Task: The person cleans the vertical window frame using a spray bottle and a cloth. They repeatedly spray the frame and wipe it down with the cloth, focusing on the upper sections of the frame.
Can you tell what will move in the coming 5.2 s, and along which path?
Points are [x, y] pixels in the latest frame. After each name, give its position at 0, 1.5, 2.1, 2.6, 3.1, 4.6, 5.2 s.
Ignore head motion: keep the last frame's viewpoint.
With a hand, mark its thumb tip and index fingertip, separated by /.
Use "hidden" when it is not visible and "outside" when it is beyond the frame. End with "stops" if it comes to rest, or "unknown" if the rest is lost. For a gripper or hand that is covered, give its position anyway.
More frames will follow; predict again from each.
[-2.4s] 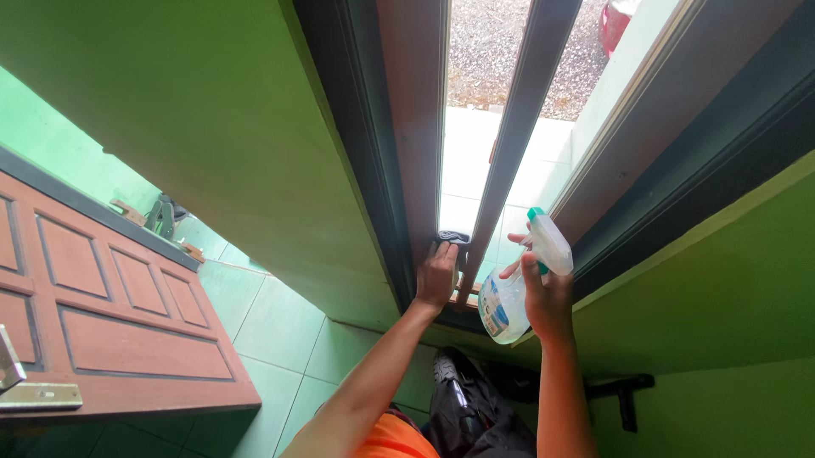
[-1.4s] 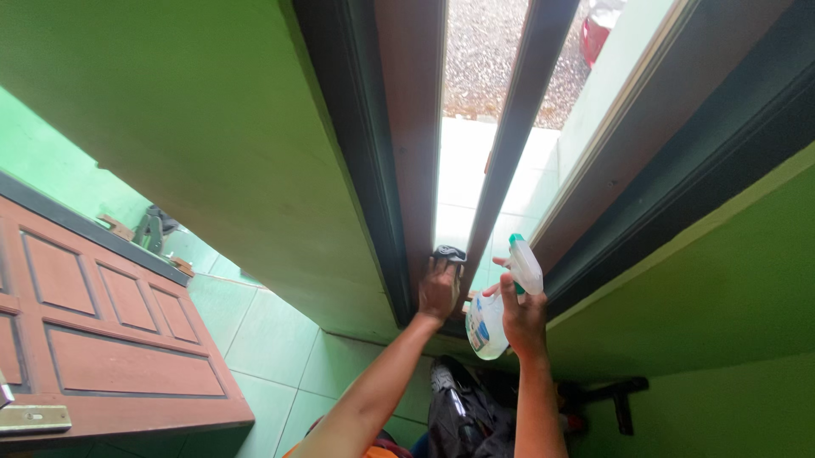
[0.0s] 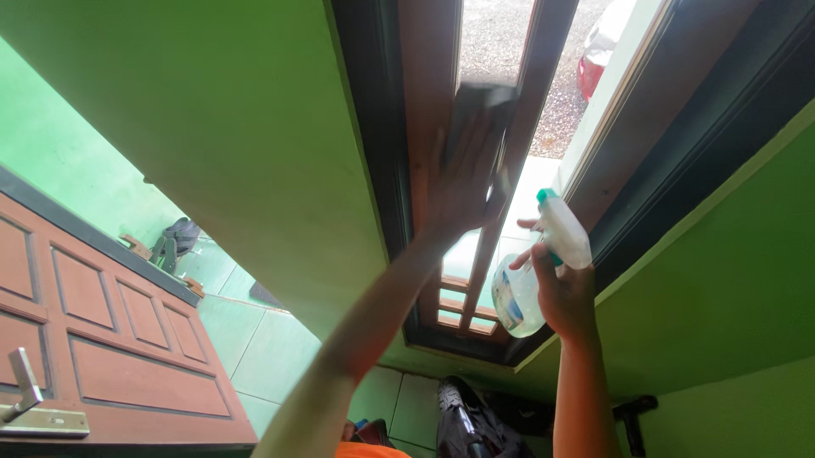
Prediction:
clear spray bottle with green nozzle: [532, 267] [518, 244] [518, 250] [524, 259] [521, 261] [524, 304] [519, 315]
dark grey cloth: [480, 121] [463, 96] [456, 61] [464, 86] [471, 112] [459, 271] [457, 269]
left hand: [494, 170]/[495, 126] [486, 165]/[473, 119] [483, 177]/[467, 133] [479, 151]/[472, 108] [475, 143]/[485, 112] [459, 284]/[463, 275] [457, 287]/[463, 276]
right hand: [538, 243]/[539, 210] [523, 217]/[523, 184] [528, 228]/[528, 188] [541, 244]/[535, 204] [535, 243]/[532, 204] [530, 284]/[529, 256] [523, 296]/[521, 270]

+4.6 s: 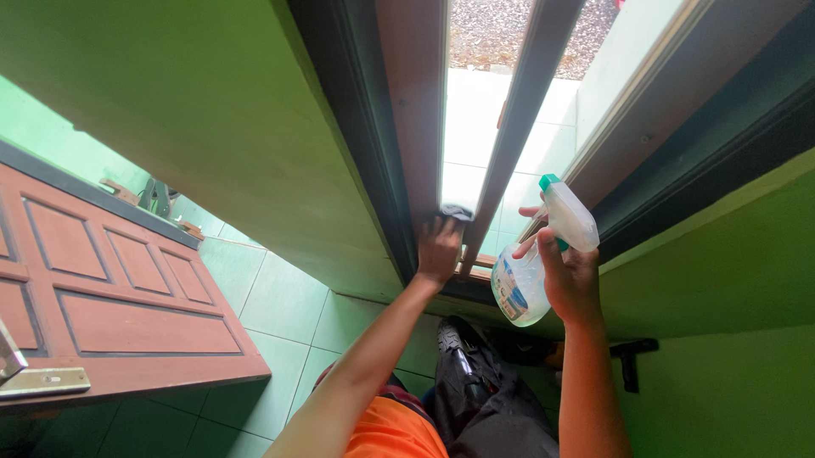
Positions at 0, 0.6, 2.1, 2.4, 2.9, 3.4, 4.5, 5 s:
clear spray bottle with green nozzle: [535, 256] [528, 268] [534, 253] [537, 241] [535, 229] [539, 215] [528, 196] [535, 220]
dark grey cloth: [455, 220] [453, 218] [475, 118] [464, 156] [469, 128] [466, 8] hidden hidden
left hand: [455, 234]/[460, 224] [453, 238]/[460, 225] [481, 156]/[492, 121] [478, 168]/[485, 143] [488, 148]/[487, 122] [478, 84]/[488, 39] outside [500, 79]/[491, 4]
right hand: [544, 231]/[541, 197] [534, 247]/[531, 215] [546, 229]/[548, 186] [553, 217]/[552, 169] [551, 204]/[554, 152] [548, 188]/[558, 131] [543, 161]/[546, 98] [564, 202]/[561, 136]

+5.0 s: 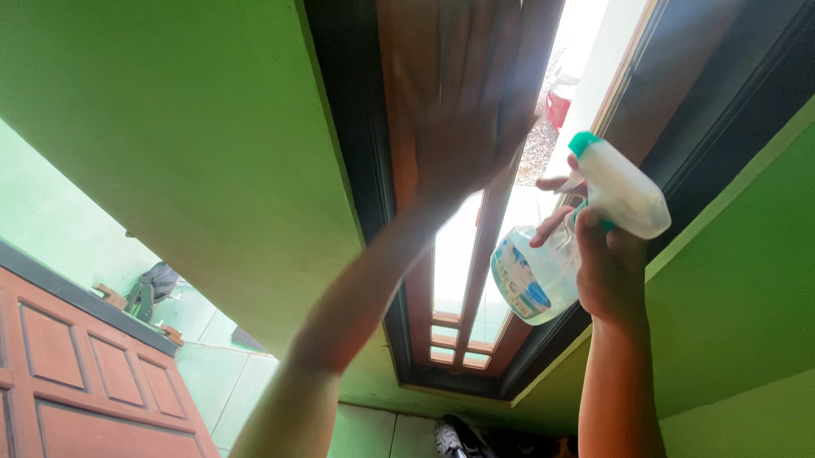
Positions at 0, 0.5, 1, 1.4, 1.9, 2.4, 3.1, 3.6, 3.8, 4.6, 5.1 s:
clear spray bottle with green nozzle: [560, 234] [554, 266] [551, 276] [549, 286] [547, 302] [537, 320] [535, 324] [538, 307] [544, 289] [532, 283] [522, 283]
dark grey cloth: hidden [487, 52] [494, 83] [478, 206] [471, 252] [467, 294] [471, 243] [474, 229] [478, 154] [466, 180] [460, 160]
left hand: [509, 128]/[499, 70] [487, 91]/[500, 56] [493, 148]/[506, 119] [487, 232]/[493, 208] [477, 272]/[482, 248] [461, 305]/[471, 293] [478, 263]/[479, 253] [483, 249]/[485, 228] [486, 192]/[493, 165] [476, 196]/[480, 176] [471, 192]/[473, 166]
right hand: [587, 209]/[572, 163] [574, 245]/[561, 205] [570, 252]/[557, 216] [563, 259]/[557, 225] [558, 276]/[553, 243] [543, 296]/[540, 269] [544, 297]/[539, 269] [546, 281]/[539, 249] [561, 270]/[554, 231] [538, 259]/[534, 221] [525, 260]/[524, 223]

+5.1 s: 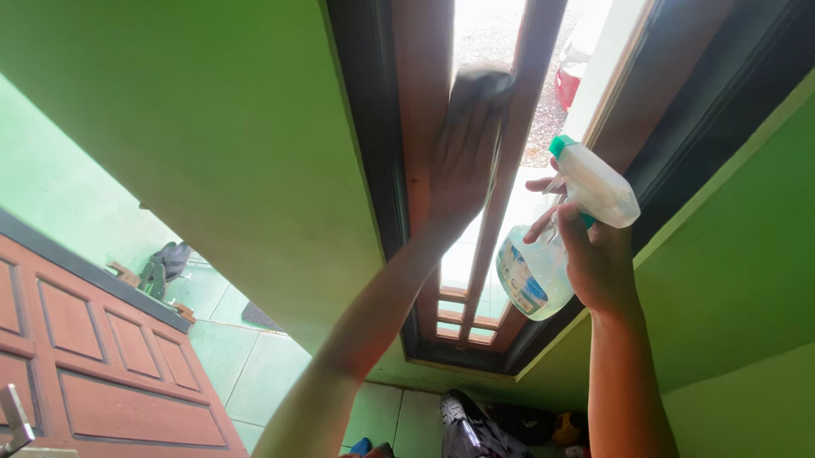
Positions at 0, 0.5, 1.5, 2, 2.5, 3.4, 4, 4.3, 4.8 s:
clear spray bottle with green nozzle: [553, 234] [553, 240] [549, 240] [555, 236] [552, 245] [560, 255] [552, 270] [550, 284] [541, 298]
dark grey cloth: [479, 102] [476, 94] [472, 81] hidden hidden [484, 114] [478, 150] [469, 248] [468, 285]
left hand: [490, 141]/[493, 107] [489, 133]/[491, 99] [492, 101]/[494, 65] [497, 95]/[501, 58] [497, 73]/[500, 34] [484, 169]/[496, 132] [471, 194]/[481, 172] [472, 263]/[475, 250] [466, 296]/[471, 283]
right hand: [559, 203]/[554, 166] [561, 206]/[559, 164] [563, 202]/[548, 165] [567, 198]/[555, 158] [566, 209]/[559, 169] [569, 230]/[563, 193] [559, 246]/[552, 215] [555, 258]/[545, 231] [548, 276]/[543, 247]

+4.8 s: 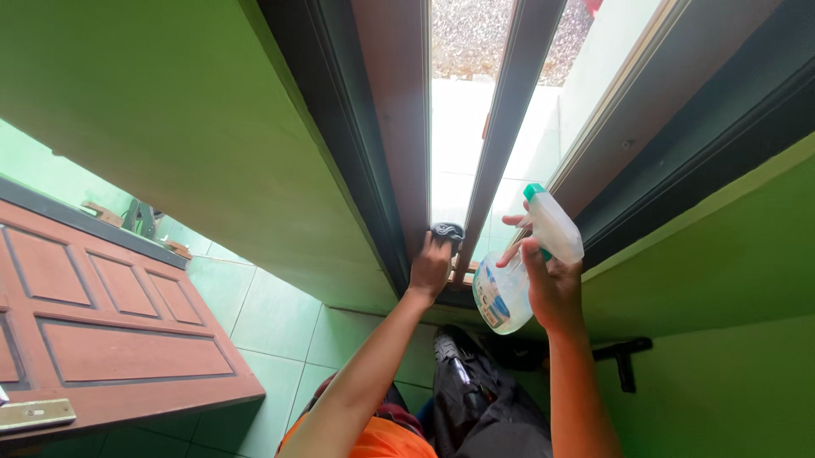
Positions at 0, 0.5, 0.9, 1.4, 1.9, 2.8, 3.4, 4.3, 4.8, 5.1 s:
clear spray bottle with green nozzle: [518, 265] [516, 274] [514, 280] [526, 260] [539, 243] [537, 172] [548, 142] [529, 178] [544, 130] [547, 131]
dark grey cloth: [446, 238] [443, 234] [443, 239] [457, 168] [466, 71] hidden hidden hidden hidden hidden
left hand: [443, 249]/[449, 236] [443, 250]/[445, 233] [452, 247]/[453, 240] [471, 184]/[471, 164] [472, 133]/[474, 88] outside [454, 22]/outside [461, 23]/outside outside [449, 22]/outside
right hand: [529, 240]/[527, 204] [527, 250]/[525, 212] [526, 255]/[524, 216] [550, 236]/[542, 192] [562, 214]/[555, 168] [547, 121]/[546, 78] [586, 88]/[564, 46] [541, 141]/[537, 88] [573, 59]/[575, 9] [585, 76]/[574, 22]

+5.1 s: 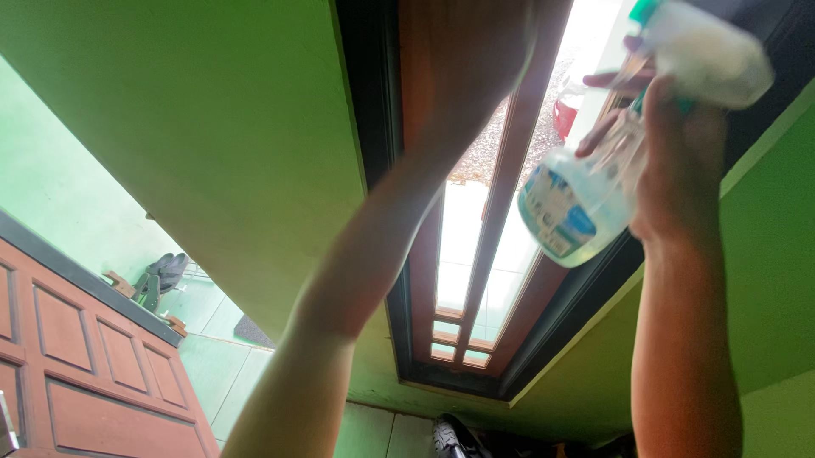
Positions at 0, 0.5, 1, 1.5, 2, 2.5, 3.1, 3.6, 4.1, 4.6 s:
clear spray bottle with green nozzle: [614, 149] [589, 241] [577, 275] [578, 289] [565, 300] [552, 304] [558, 305] [564, 298] [568, 286] [572, 261]
dark grey cloth: hidden [506, 71] [503, 138] [488, 211] [468, 260] [469, 265] [489, 228] [501, 195] [511, 146] [523, 90]
left hand: [507, 74]/[510, 12] [513, 137]/[510, 93] [506, 191]/[508, 158] [490, 245]/[495, 225] [470, 281]/[471, 271] [470, 291]/[472, 282] [494, 255]/[497, 236] [502, 227]/[512, 205] [510, 198]/[519, 169] [525, 132]/[524, 101]
right hand: [659, 93]/[632, 63] [618, 207]/[602, 164] [589, 249]/[575, 216] [589, 270]/[583, 234] [573, 281]/[565, 251] [562, 282]/[553, 255] [569, 282]/[560, 248] [583, 275]/[569, 240] [579, 260]/[571, 223] [584, 236]/[577, 198]

